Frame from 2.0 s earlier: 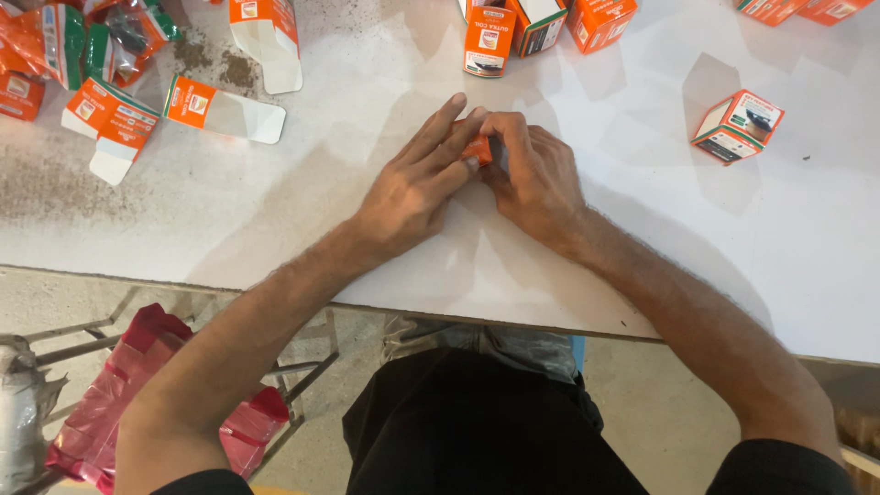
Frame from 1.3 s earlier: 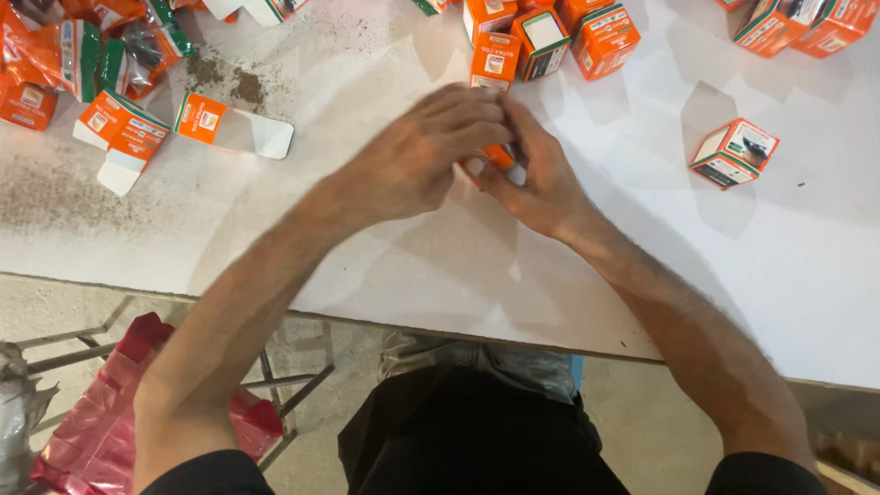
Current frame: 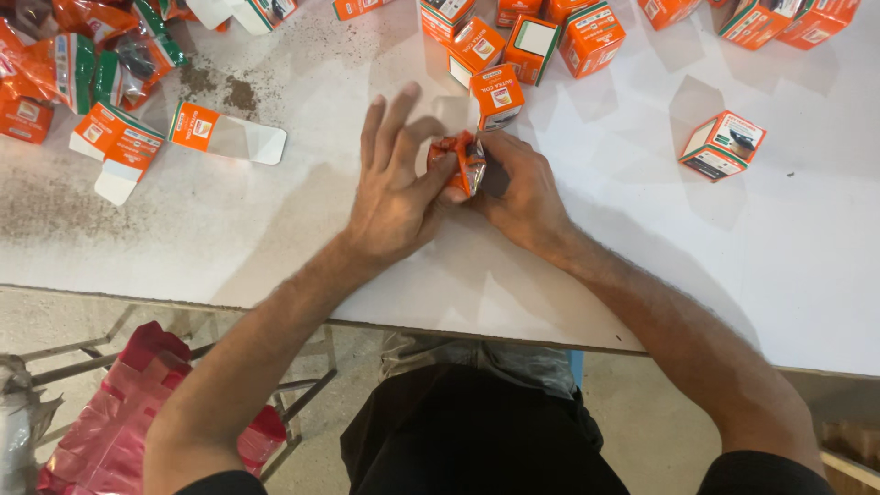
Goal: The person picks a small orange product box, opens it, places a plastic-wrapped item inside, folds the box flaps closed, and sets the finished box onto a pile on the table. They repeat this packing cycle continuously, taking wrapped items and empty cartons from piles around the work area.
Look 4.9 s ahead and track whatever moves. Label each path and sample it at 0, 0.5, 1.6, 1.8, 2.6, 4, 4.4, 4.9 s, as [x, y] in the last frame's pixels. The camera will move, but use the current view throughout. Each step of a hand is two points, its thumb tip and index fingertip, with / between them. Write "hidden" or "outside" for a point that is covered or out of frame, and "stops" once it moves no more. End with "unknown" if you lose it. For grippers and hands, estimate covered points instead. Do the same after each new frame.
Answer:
small orange product box: [455, 170] [451, 159] [455, 167] [461, 173] [454, 172] [534, 12] stops
small orange product box: hidden hidden hidden hidden hidden [443, 154] [458, 154] [475, 148]
stack of flat orange cartons: hidden hidden hidden hidden [218, 66] [211, 59] [260, 163] [44, 152]
flat orange carton with long white flap: [225, 133] [225, 133] [225, 133] [225, 133] [225, 133] [225, 133] [243, 228] [116, 226]
left hand: [461, 193]/[451, 157] [448, 146]/[449, 136] [452, 185]/[458, 165] [450, 197]/[452, 182] [448, 214]/[446, 199] [284, 86]/outside [298, 188]/[285, 118] [82, 169]/[57, 129]
right hand: [454, 195]/[461, 140] [455, 196]/[478, 125] [460, 195]/[488, 150] [465, 194]/[487, 143] [450, 208]/[457, 118] [425, 171]/[440, 125] [436, 158]/[450, 112] [442, 159]/[464, 115]

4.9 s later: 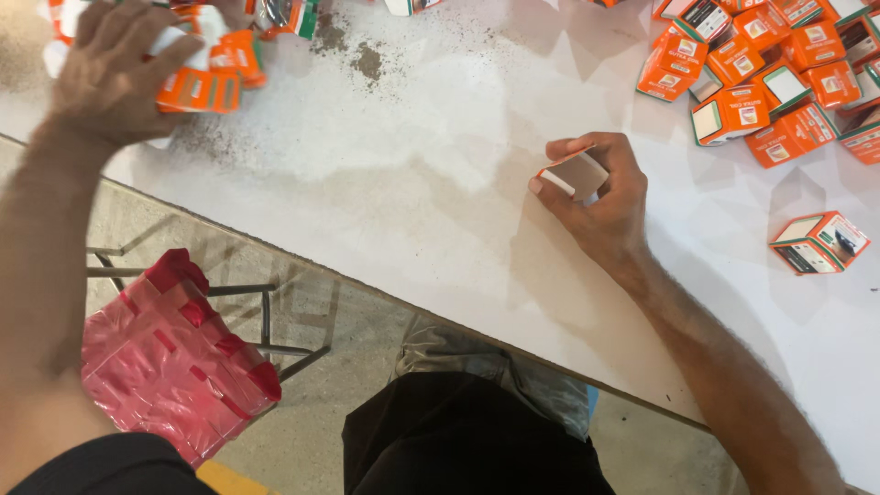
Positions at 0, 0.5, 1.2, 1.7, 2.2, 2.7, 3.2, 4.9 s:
small orange product box: [575, 179] [568, 171] [556, 184] [581, 200] [558, 188] [559, 187] [567, 185] [671, 108]
orange and green plastic packet: hidden [295, 11] [389, 111] [564, 204] [539, 184] [534, 188] [542, 184] hidden
stack of flat orange cartons: [172, 66] [201, 40] stops
flat orange carton with long white flap: [221, 155] [108, 121] stops
left hand: [188, 91]/[184, 48] [263, 58]/[279, 14] [370, 130]/[399, 110] [542, 207]/[570, 185] [522, 182]/[523, 142] [528, 183]/[530, 161] [538, 207]/[533, 165] [420, 69]/[434, 14]
right hand: [539, 180]/[574, 145] [559, 194]/[586, 127] [542, 218]/[563, 169] [553, 218]/[563, 168] [539, 227]/[565, 168] [531, 227]/[566, 164] [538, 218]/[586, 168] [612, 164]/[654, 117]

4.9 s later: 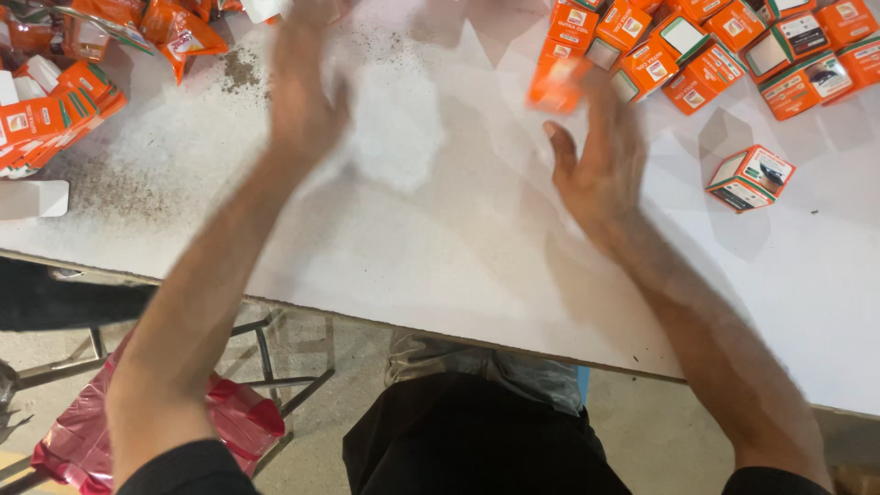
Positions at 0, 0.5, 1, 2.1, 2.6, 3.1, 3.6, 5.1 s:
small orange product box: [557, 80] [613, 90] stops
small orange product box: hidden [492, 144] [500, 155] [488, 158] [487, 161] [491, 168] [495, 172] [629, 75]
orange and green plastic packet: hidden hidden [477, 62] [486, 155] [479, 158] hidden hidden hidden
right hand: [542, 139]/[564, 87] [492, 174]/[511, 114] [499, 194]/[512, 142] [490, 199]/[498, 149] [494, 201]/[492, 144] [497, 197]/[519, 153] [489, 198]/[511, 148] [520, 179]/[538, 122]

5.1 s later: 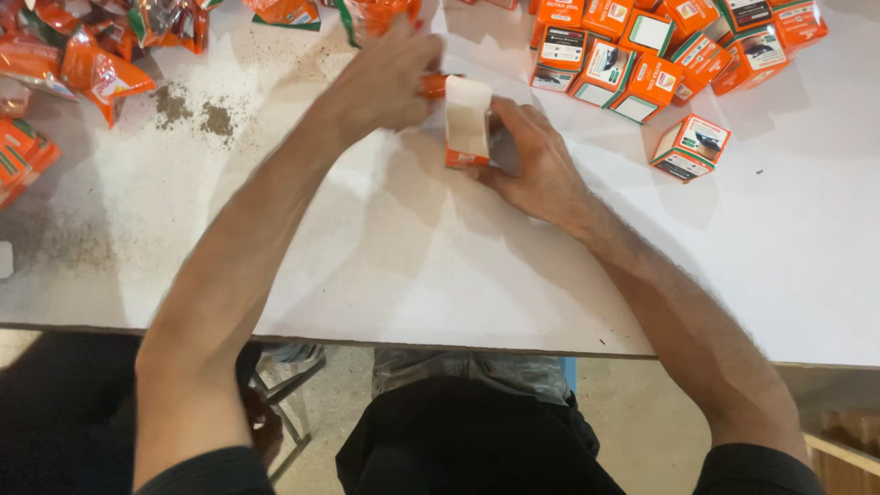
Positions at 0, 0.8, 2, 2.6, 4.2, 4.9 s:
small orange product box: [467, 133] [450, 159] [449, 157] [448, 166] hidden hidden
orange and green plastic packet: [433, 85] [449, 165] [449, 157] hidden hidden hidden
left hand: [428, 93]/[435, 62] [448, 188]/[445, 148] [420, 136]/[441, 140] [443, 181]/[448, 149] [470, 41]/[486, 5] [382, 132]/[368, 106]
right hand: [472, 176]/[479, 117] [460, 199]/[461, 147] [452, 194]/[462, 161] [464, 194]/[473, 147] [483, 129]/[538, 54] [464, 163]/[476, 113]

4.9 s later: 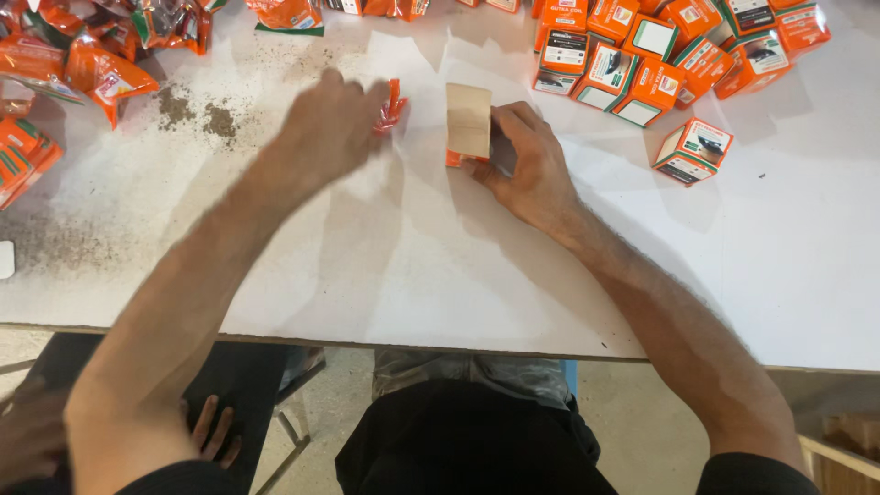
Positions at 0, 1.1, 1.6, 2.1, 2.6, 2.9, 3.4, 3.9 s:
small orange product box: [467, 135] [446, 148] [442, 152] [444, 154] [450, 159] [448, 159] outside hidden
orange and green plastic packet: [388, 109] [443, 147] [437, 148] [445, 152] hidden hidden hidden hidden
left hand: [384, 134]/[370, 107] [440, 146]/[432, 118] [444, 142]/[446, 128] [436, 128]/[430, 146] [441, 175]/[440, 156] [446, 185]/[442, 168] [363, 68]/[354, 32] [372, 4]/outside
right hand: [466, 166]/[478, 115] [453, 193]/[458, 145] [452, 189]/[450, 137] [456, 190]/[455, 153] [456, 190]/[481, 149] [456, 188]/[475, 143] [497, 90]/[547, 11] [469, 148]/[476, 103]

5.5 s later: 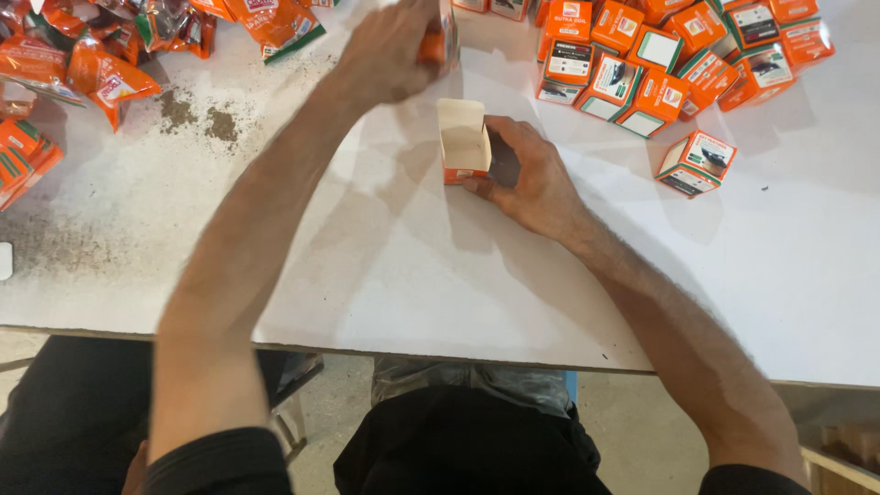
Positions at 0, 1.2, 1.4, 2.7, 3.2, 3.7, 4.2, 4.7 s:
small orange product box: [465, 150] [453, 153] [449, 153] [446, 163] [459, 140] hidden hidden hidden
small orange product box: hidden hidden hidden hidden hidden hidden [452, 137] [445, 155]
orange and green plastic packet: [285, 28] [285, 28] [285, 28] [285, 28] [285, 28] [285, 28] [287, 11] [382, 131]
right hand: [469, 187]/[474, 128] [456, 194]/[457, 139] [456, 197]/[460, 139] [454, 192]/[474, 150] [477, 159]/[472, 121] [448, 174]/[479, 83] [445, 169]/[467, 114] [447, 196]/[461, 140]

